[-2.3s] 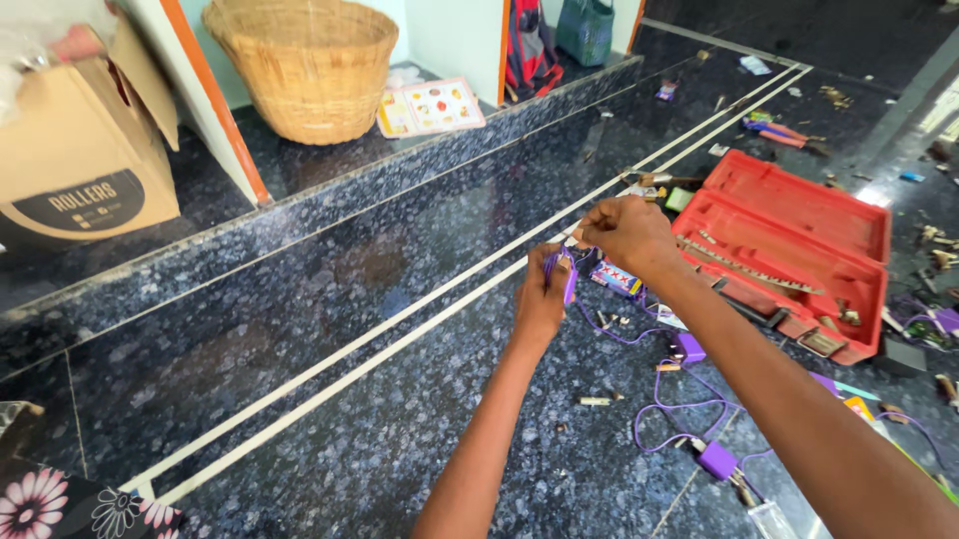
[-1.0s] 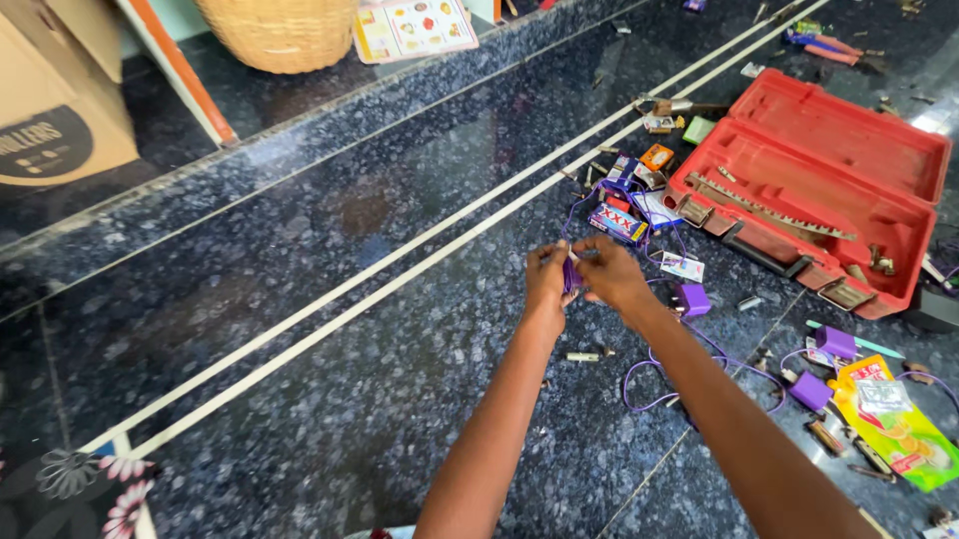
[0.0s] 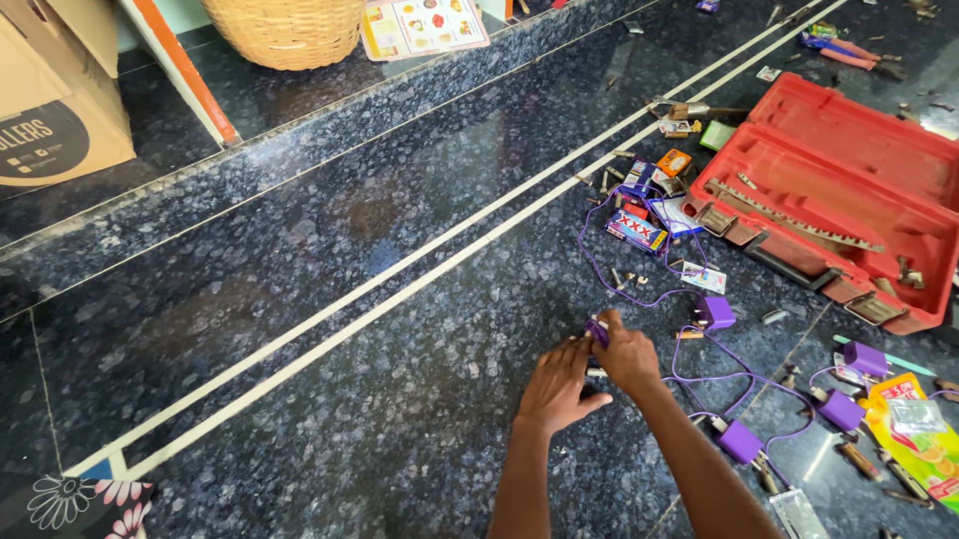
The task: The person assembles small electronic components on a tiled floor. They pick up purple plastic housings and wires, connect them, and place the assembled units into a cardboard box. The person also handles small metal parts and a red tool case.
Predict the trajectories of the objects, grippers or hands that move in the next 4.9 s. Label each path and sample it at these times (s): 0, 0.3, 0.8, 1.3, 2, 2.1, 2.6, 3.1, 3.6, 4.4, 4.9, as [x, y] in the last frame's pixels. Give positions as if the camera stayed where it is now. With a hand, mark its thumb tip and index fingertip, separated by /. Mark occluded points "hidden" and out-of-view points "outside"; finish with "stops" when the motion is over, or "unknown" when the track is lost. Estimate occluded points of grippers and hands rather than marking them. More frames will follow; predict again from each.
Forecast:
purple charger with cable: [598, 331] [597, 335] [589, 338] [603, 346] [819, 402] [816, 384] [909, 329] [892, 338] hidden hidden hidden
left hand: [607, 395]/[583, 336] [584, 364]/[578, 328] [577, 354]/[571, 324] [570, 335]/[557, 311] [582, 339]/[548, 310] [572, 327]/[538, 305] [732, 313]/[686, 297] [738, 332]/[687, 287] [862, 326]/[837, 285] outside outside
right hand: [589, 338]/[604, 318] [589, 343]/[605, 318] [587, 356]/[599, 320] [600, 364]/[610, 326] [802, 417]/[818, 368] [805, 405]/[823, 359] [902, 352]/[896, 304] [910, 368]/[889, 346] outside outside outside

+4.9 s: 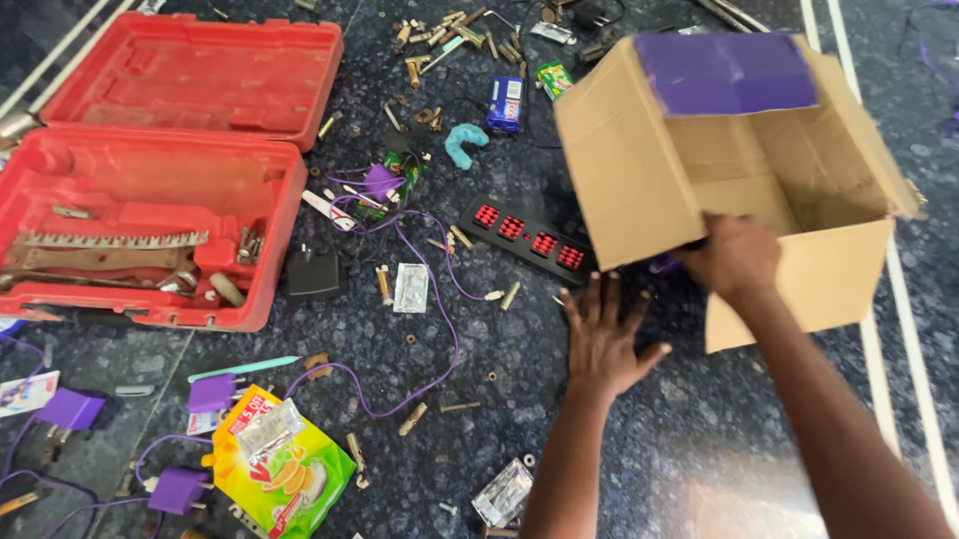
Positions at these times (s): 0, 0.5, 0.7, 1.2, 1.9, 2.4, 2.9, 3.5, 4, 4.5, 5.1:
cardboard box with purple flap: [737, 180] [812, 331] [740, 283] [640, 212] [640, 203] [640, 203] [640, 203] [640, 203] [649, 205] [645, 195] [587, 187]
small silver packet: [503, 493] [503, 493] [503, 493] [503, 493] [503, 493] [505, 495] [539, 309] [597, 241] [561, 224] [561, 224] hidden
bunch of small metal bolts and anchors: hidden hidden hidden hidden hidden hidden outside hidden hidden hidden [518, 456]
left hand: [670, 349]/[648, 293] [595, 316]/[577, 274] [565, 320]/[549, 277] [561, 346]/[540, 297] [408, 393]/[392, 348] [428, 460]/[431, 436] [499, 406]/[485, 352] [601, 344]/[593, 286] [597, 350]/[593, 288] [603, 392]/[590, 323] outside/[593, 482]
right hand: [674, 252]/[703, 218] [720, 400]/[742, 374] [643, 350]/[654, 326] [554, 294]/[567, 248] [457, 379]/[425, 344] [529, 441]/[516, 420] [562, 282]/[547, 261] [629, 236]/[604, 227] [593, 220]/[595, 189] [586, 286]/[574, 252] [557, 407]/[519, 362]

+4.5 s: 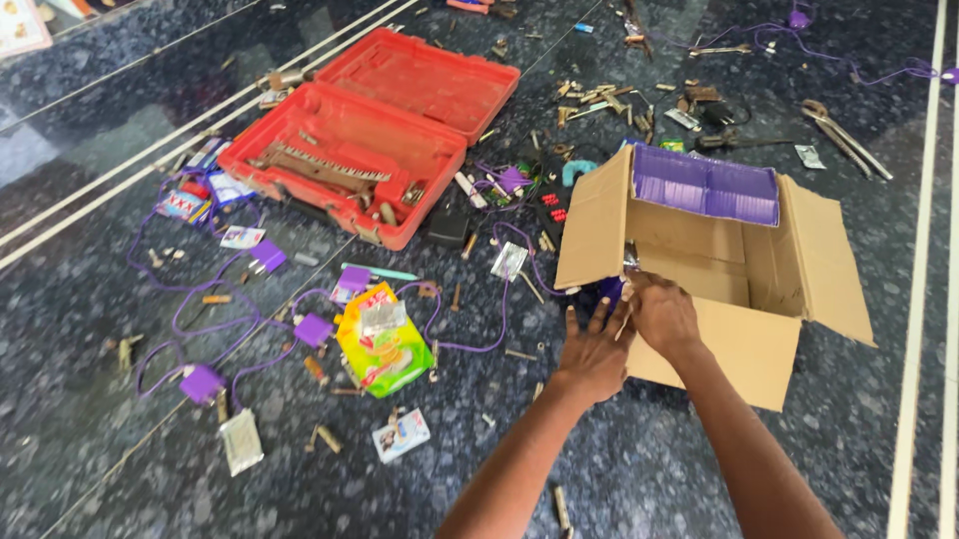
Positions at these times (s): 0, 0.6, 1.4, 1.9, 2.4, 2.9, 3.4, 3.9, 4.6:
cardboard box with purple flap: [707, 265] [661, 249] stops
small silver packet: [382, 317] [382, 317] [382, 317] [382, 317] [382, 317] [382, 317] [375, 293] [455, 289] [589, 284]
small silver packet: [241, 440] [241, 440] [241, 440] [241, 440] [232, 430] [272, 336] [286, 334] [284, 362] [284, 362]
white picture card packet: [400, 434] [400, 434] hidden hidden [360, 394] [366, 383] [372, 373] stops
bunch of small metal bolts and anchors: hidden [541, 403] [461, 371] [440, 359] [449, 364] stops
left hand: [624, 374]/[630, 319] [571, 489]/[593, 451] [452, 486]/[477, 443] [372, 360]/[387, 332] [260, 409]/[202, 434] [336, 339]/[298, 332] [347, 344]/[315, 335] [299, 345]/[274, 318] [453, 258]/[441, 243]
right hand: [635, 297]/[634, 271] [584, 375]/[567, 331] [487, 384]/[480, 356] [457, 370]/[448, 337] [356, 501]/[328, 460] [395, 389]/[380, 372] [402, 302]/[381, 280] [377, 287]/[386, 269] [597, 289]/[592, 273]

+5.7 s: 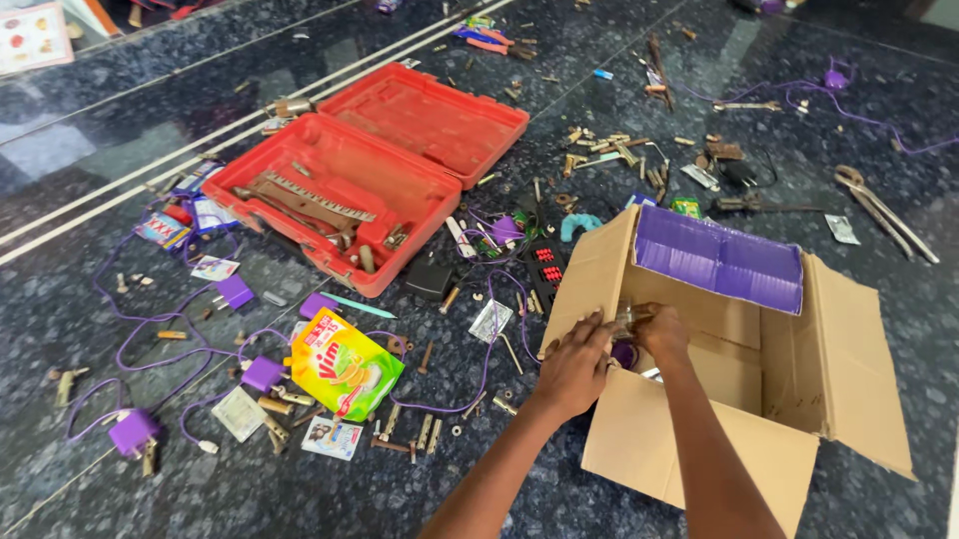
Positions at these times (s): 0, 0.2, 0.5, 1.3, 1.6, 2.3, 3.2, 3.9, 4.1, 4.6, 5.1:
small silver packet with picture card: [490, 320] [490, 320] [490, 320] [490, 320] [490, 320] [490, 320] [494, 331] [486, 326] [515, 316] [676, 319] [659, 316]
left hand: [603, 359]/[614, 324] [602, 359]/[612, 324] [602, 360]/[613, 325] [601, 360]/[612, 326] [602, 357]/[612, 324] [519, 482]/[529, 425] [471, 425]/[471, 391] [473, 422]/[468, 390] [470, 420]/[466, 387] [589, 392]/[594, 346] [643, 407]/[644, 364]
right hand: [634, 328]/[640, 313] [638, 332]/[641, 320] [630, 329]/[638, 324] [632, 323]/[636, 321] [630, 315]/[638, 313] [542, 351]/[537, 344] [497, 353]/[496, 331] [496, 329]/[501, 322] [537, 310]/[533, 310] [696, 318]/[699, 312] [669, 302]/[676, 301]

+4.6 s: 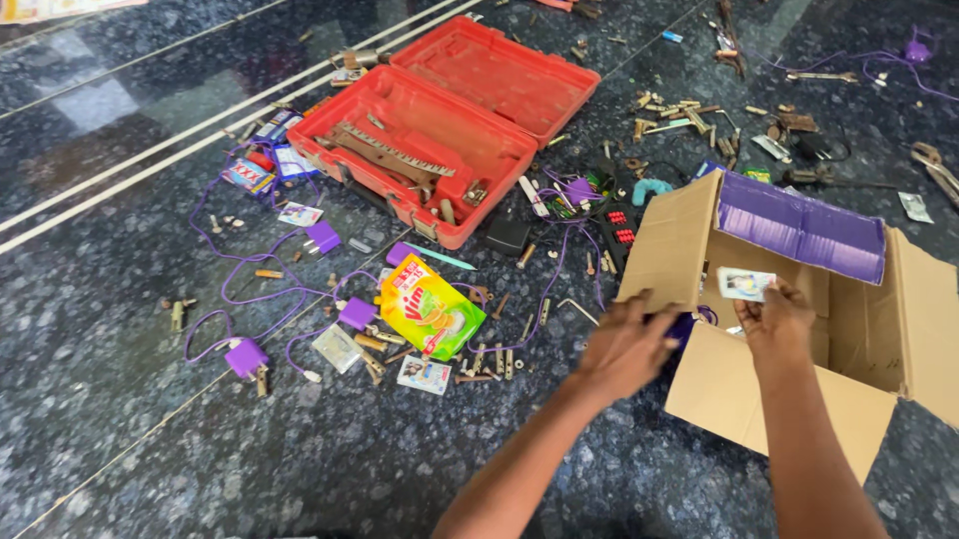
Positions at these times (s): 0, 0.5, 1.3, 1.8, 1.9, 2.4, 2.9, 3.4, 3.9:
purple charger with cable: [246, 358] [246, 358] [246, 358] [246, 358] [246, 358] [246, 358] [236, 331] [237, 322] hidden
cardboard box with purple flap: [791, 307] [802, 316] [688, 280] stops
small silver packet with picture card: [745, 284] [725, 282] hidden hidden hidden hidden hidden hidden hidden
left hand: [667, 348]/[675, 305] [722, 364]/[724, 323] [662, 369]/[673, 312] [367, 320]/[350, 284] [322, 325]/[282, 299] [297, 364]/[243, 309] [283, 346]/[269, 311] [292, 330]/[261, 305] [295, 310]/[296, 303]
right hand: [762, 285]/[766, 279] [734, 268]/[742, 268] [718, 256]/[716, 239] [427, 405]/[410, 370] [418, 400]/[401, 366] [412, 337]/[413, 319] [295, 395]/[289, 370] [278, 423]/[271, 379] [329, 329]/[311, 293]

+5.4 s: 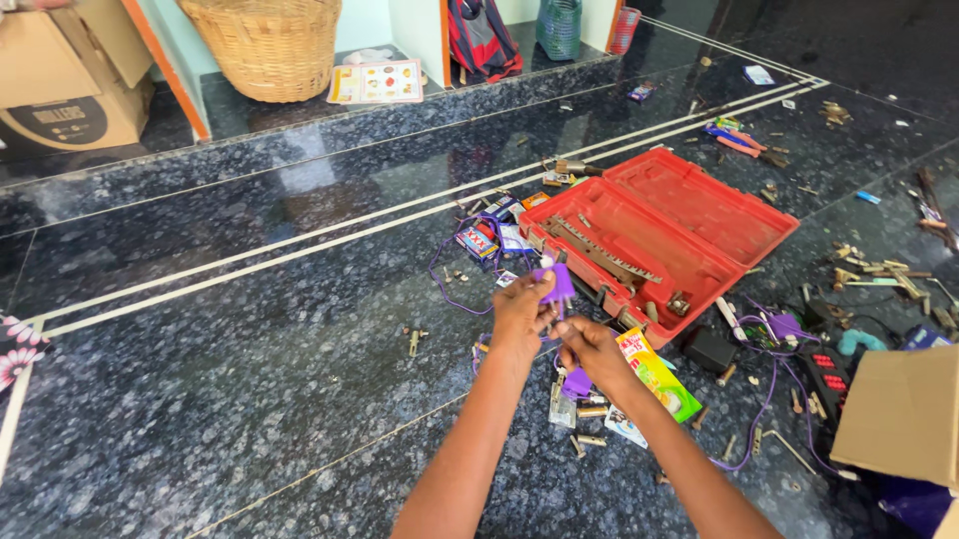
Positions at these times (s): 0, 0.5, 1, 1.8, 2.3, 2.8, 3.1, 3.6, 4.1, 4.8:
purple charger with cable: [556, 283] [584, 300] [606, 319] [573, 280] [568, 285] [583, 294] [607, 323] [608, 346] [593, 328] [578, 304]
left hand: [550, 275]/[546, 277] [582, 295]/[582, 285] [604, 323]/[595, 306] [562, 275]/[563, 276] [549, 275]/[548, 278] [565, 282]/[563, 288] [598, 311]/[595, 310] [612, 350]/[599, 335] [595, 325]/[579, 319] [561, 294]/[560, 302]
right hand: [563, 327]/[554, 339] [612, 298]/[611, 291] [633, 264]/[629, 277] [590, 289]/[598, 308] [574, 313]/[577, 310] [595, 326]/[596, 331] [619, 321]/[621, 310] [624, 318]/[629, 312] [606, 324]/[612, 325] [583, 336]/[591, 337]

